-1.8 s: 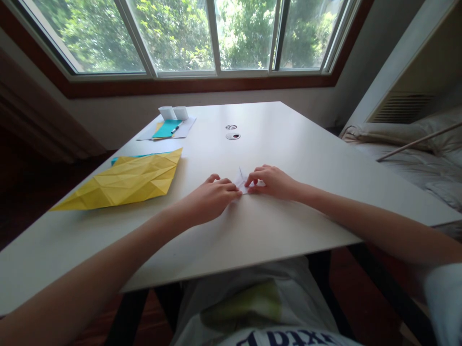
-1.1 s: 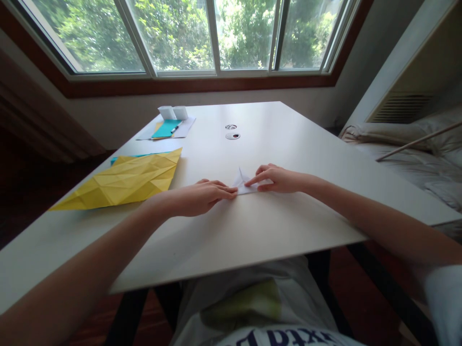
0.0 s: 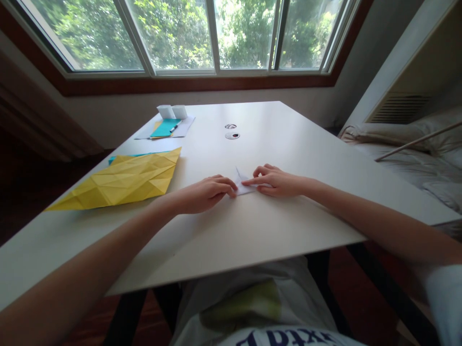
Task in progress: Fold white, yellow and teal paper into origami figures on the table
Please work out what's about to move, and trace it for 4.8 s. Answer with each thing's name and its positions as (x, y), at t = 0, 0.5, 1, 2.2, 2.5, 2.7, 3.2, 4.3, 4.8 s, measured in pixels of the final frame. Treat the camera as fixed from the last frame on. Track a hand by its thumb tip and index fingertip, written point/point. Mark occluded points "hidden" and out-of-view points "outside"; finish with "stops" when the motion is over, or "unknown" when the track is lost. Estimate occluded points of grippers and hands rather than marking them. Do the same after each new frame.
white origami paper: (242, 185) (242, 187) (242, 187) (239, 191) (239, 191) (241, 188) (241, 184) (244, 179) (245, 176)
left hand: (227, 192)/(237, 199) (222, 195)/(236, 200) (221, 194)/(237, 199) (215, 190)/(233, 188) (215, 190)/(233, 189) (215, 190)/(232, 189) (215, 188)/(229, 185) (232, 198)/(242, 196) (230, 187)/(240, 181)
right hand: (260, 188)/(242, 185) (258, 188)/(240, 186) (253, 189)/(241, 186) (249, 195)/(240, 183) (249, 196)/(242, 185) (252, 192)/(248, 185) (256, 199)/(255, 194) (257, 182)/(253, 176) (260, 180)/(255, 179)

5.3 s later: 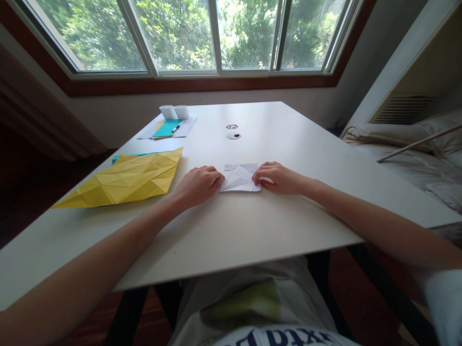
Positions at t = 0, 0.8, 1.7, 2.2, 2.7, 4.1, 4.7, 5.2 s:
left hand: (222, 179)/(224, 182) (229, 198)/(234, 197) (228, 191)/(234, 186) (228, 190)/(235, 186) (229, 193)/(234, 188) (227, 182)/(230, 184) (227, 176)/(227, 180) (221, 176)/(223, 178)
right hand: (263, 181)/(256, 187) (261, 181)/(254, 180) (261, 191)/(254, 181) (260, 188)/(254, 183) (256, 183)/(254, 186) (252, 173)/(255, 180) (254, 171)/(255, 176) (263, 173)/(261, 174)

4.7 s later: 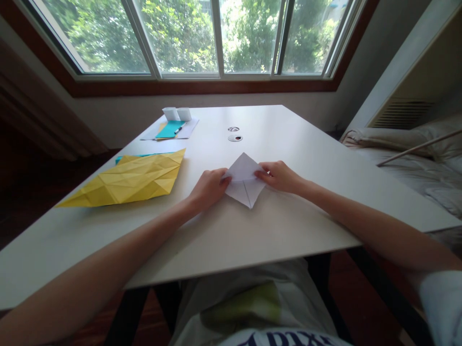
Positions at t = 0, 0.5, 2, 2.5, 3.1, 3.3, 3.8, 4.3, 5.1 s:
right hand: (257, 173)/(258, 178) (265, 176)/(263, 176) (262, 178)/(265, 183) (265, 175)/(263, 175) (262, 177)/(257, 179) (261, 175)/(258, 175) (258, 175)/(260, 175) (257, 174)/(258, 175) (255, 168)/(248, 172)

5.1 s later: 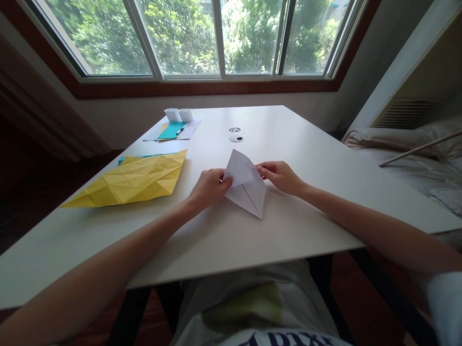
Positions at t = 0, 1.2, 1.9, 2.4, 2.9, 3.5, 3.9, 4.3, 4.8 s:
white origami paper: (245, 184) (251, 193) (245, 187) (243, 188) (243, 188) (245, 188) (248, 191) (247, 186) (248, 186)
left hand: (231, 179)/(226, 187) (239, 186)/(235, 194) (235, 182)/(230, 189) (233, 179)/(230, 188) (233, 180)/(230, 187) (234, 182)/(231, 189) (239, 184)/(236, 187) (227, 182)/(231, 177) (234, 186)/(235, 180)
right hand: (257, 169)/(250, 172) (253, 169)/(252, 169) (256, 182)/(255, 180) (254, 184)/(250, 186) (254, 212)/(249, 186) (256, 184)/(254, 166) (254, 182)/(258, 185) (256, 179)/(261, 184) (256, 178)/(265, 184)

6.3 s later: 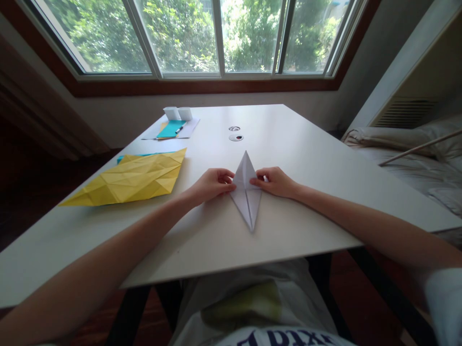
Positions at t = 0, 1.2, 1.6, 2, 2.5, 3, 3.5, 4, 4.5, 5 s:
left hand: (238, 188)/(237, 181) (245, 187)/(236, 190) (242, 186)/(237, 188) (242, 191)/(238, 186) (240, 189)/(242, 185) (246, 202)/(241, 185) (248, 198)/(244, 183) (253, 214)/(244, 181) (249, 196)/(244, 183) (246, 201)/(245, 187)
right hand: (252, 181)/(263, 185) (248, 165)/(251, 167) (248, 175)/(255, 178) (249, 173)/(254, 176) (254, 181)/(251, 180) (253, 198)/(247, 184) (252, 193)/(246, 183) (254, 209)/(246, 182) (257, 207)/(247, 188) (251, 200)/(243, 179)

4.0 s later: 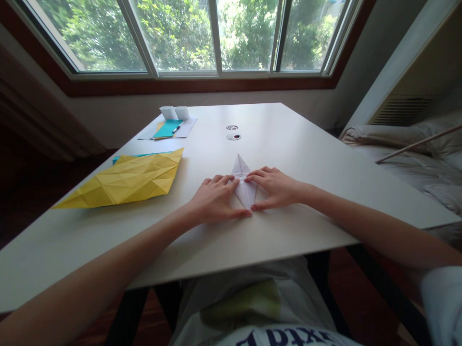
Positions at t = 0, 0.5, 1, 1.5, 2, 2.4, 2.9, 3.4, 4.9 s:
white origami paper: (244, 184) (243, 186) (244, 188) (247, 187) (244, 182) (242, 184) (241, 183) (239, 171) (241, 188)
left hand: (252, 214)/(242, 181) (247, 196)/(242, 183) (245, 201)/(243, 186) (244, 201)/(245, 187) (232, 195)/(237, 187) (230, 194)/(237, 189) (230, 192)/(233, 189) (221, 169)/(222, 173) (238, 197)/(236, 178)
right hand: (252, 209)/(244, 182) (255, 207)/(245, 188) (249, 200)/(241, 179) unknown

